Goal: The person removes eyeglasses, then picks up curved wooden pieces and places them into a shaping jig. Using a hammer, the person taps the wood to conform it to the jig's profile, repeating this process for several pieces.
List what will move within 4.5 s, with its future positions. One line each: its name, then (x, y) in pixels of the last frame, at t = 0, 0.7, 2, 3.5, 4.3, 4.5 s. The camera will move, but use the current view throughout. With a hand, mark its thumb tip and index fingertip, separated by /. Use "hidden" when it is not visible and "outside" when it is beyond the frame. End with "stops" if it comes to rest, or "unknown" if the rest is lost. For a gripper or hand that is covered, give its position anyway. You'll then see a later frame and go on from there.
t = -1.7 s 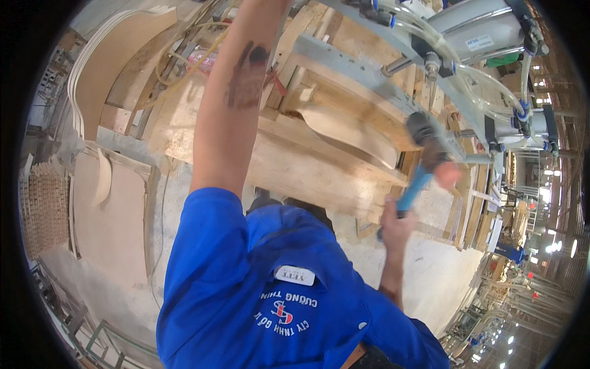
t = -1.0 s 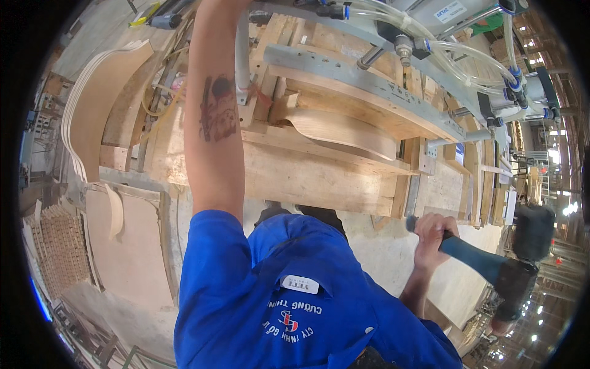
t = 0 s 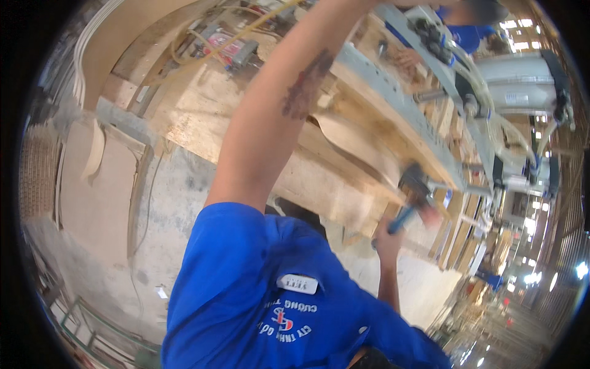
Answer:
blue-handled mallet: (407, 210) (356, 260) (317, 188) stops
left hand: (453, 8)/outside outside outside outside stops
right hand: (389, 222)/(389, 226) (363, 247)/(368, 257) (326, 204)/(337, 202) stops

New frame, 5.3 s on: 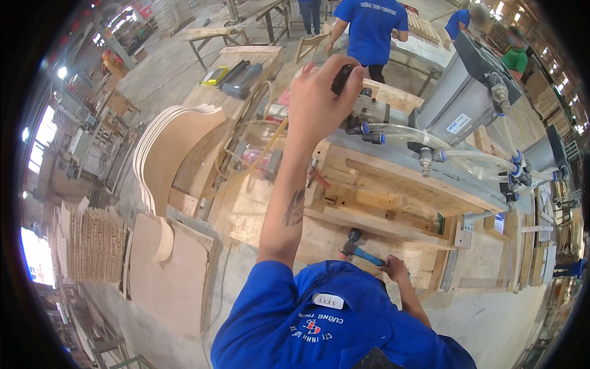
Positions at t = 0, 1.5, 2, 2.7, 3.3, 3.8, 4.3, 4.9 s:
curved plywood panel: (168, 148) (168, 148) (168, 148) (168, 148) (173, 146) (171, 149) (171, 151) (303, 241)
left hand: (359, 72)/(355, 70) (341, 62)/(337, 62) (321, 54)/(326, 59) (332, 72)/(327, 67) (165, 146)/(147, 147) (162, 164)/(150, 168) (148, 196)/(143, 201) (227, 286)/(215, 276)
right hand: (377, 268)/(388, 265) (373, 266)/(383, 262) (372, 265)/(380, 263) (375, 268)/(385, 265) (379, 270)/(389, 264) (379, 272)/(390, 265) (360, 269)/(364, 261) (344, 316)/(288, 270)

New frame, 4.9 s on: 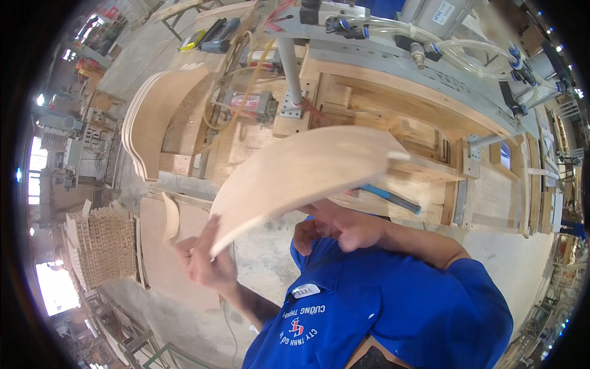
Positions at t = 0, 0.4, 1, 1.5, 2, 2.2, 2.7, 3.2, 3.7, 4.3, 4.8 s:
curved plywood panel: (300, 173) (352, 180) (406, 171) (418, 164) (403, 142) (393, 136) (390, 142) stops
left hand: (222, 232)/(207, 222) (320, 207)/(334, 188) (376, 187)/(387, 179) (385, 192)/(381, 205) (364, 135)/(367, 135) (369, 130)/(370, 130) (357, 135)/(359, 135) (361, 134)/(361, 133) (369, 145)/(373, 147) (364, 143)/(376, 151) (365, 143)/(368, 158)
right hand: (354, 239)/(284, 199) (404, 188)/(390, 195) (435, 203)/(425, 204) (446, 190)/(436, 185) (423, 152)/(418, 153) (423, 141)/(418, 141) (417, 146)/(411, 147) (420, 148)/(413, 148) (424, 151)/(420, 155) (418, 155)/(415, 159) (418, 154)/(414, 158)

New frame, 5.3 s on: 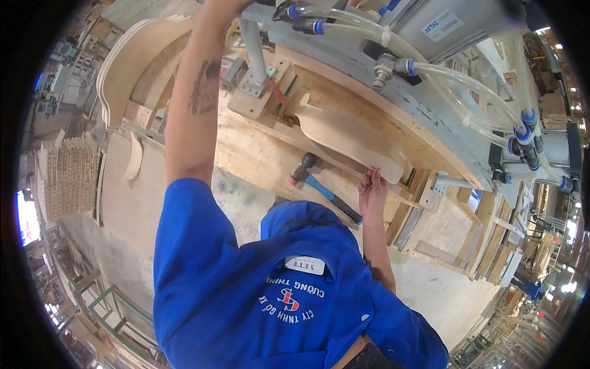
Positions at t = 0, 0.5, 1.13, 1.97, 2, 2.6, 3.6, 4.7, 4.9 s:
blue-handled mallet: (319, 187) (319, 187) (322, 189) (428, 304) (423, 298) (433, 290) (416, 328) (320, 195) (316, 196)
right hand: (378, 169)/(374, 171) (362, 178)/(361, 174) (336, 212)/(341, 203) (410, 247)/(410, 247) (404, 241)/(403, 241) (396, 241)/(394, 244) (401, 273)/(396, 276) (337, 225)/(347, 225) (334, 214)/(342, 210)

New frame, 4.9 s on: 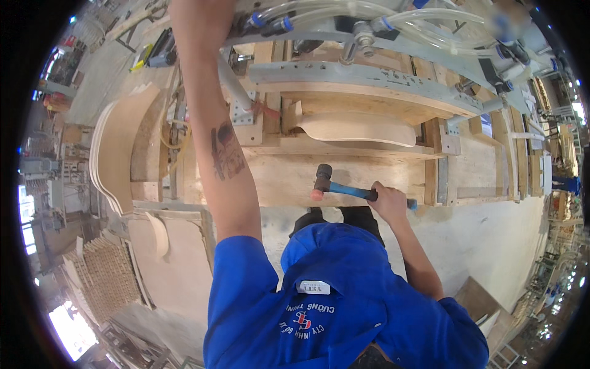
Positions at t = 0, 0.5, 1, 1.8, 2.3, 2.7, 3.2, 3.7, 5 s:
blue-handled mallet: (347, 190) (340, 180) stops
left hand: outside outside outside outside outside outside outside (553, 256)/(535, 259) (104, 144)/(91, 144)
right hand: (370, 198)/(376, 191) (362, 189)/(367, 183) (362, 186)/(371, 184) (364, 184)/(373, 181) (362, 184)/(374, 184) (359, 184)/(374, 184) (352, 182)/(366, 179) (351, 185)/(357, 182) (348, 209)/(351, 210)

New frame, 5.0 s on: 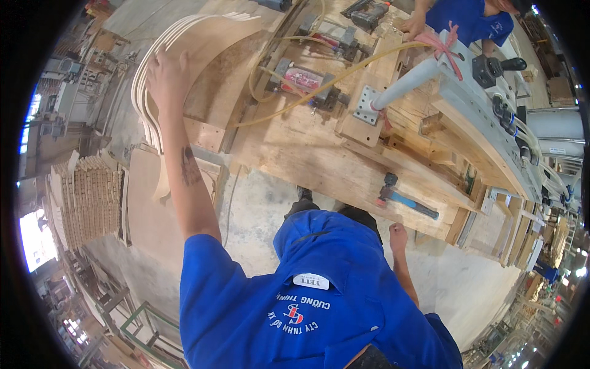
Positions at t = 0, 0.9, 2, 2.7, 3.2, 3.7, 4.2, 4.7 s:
curved plywood panel: (189, 54) (187, 55) (367, 223) (425, 174) (420, 148) (414, 151) stops
left hand: (188, 51)/(167, 44) (172, 69)/(161, 75) (411, 278)/(431, 256) (422, 206)/(417, 207) (422, 154)/(419, 151) (424, 155)/(422, 153) (428, 158)/(426, 155) (428, 160)/(426, 157)
right hand: (391, 225)/(392, 225) (389, 207)/(389, 205) (456, 241)/(431, 236) (473, 211)/(465, 202) (470, 183)/(465, 172) (463, 186)/(461, 176) (462, 185)/(460, 178) (460, 185)/(457, 179)

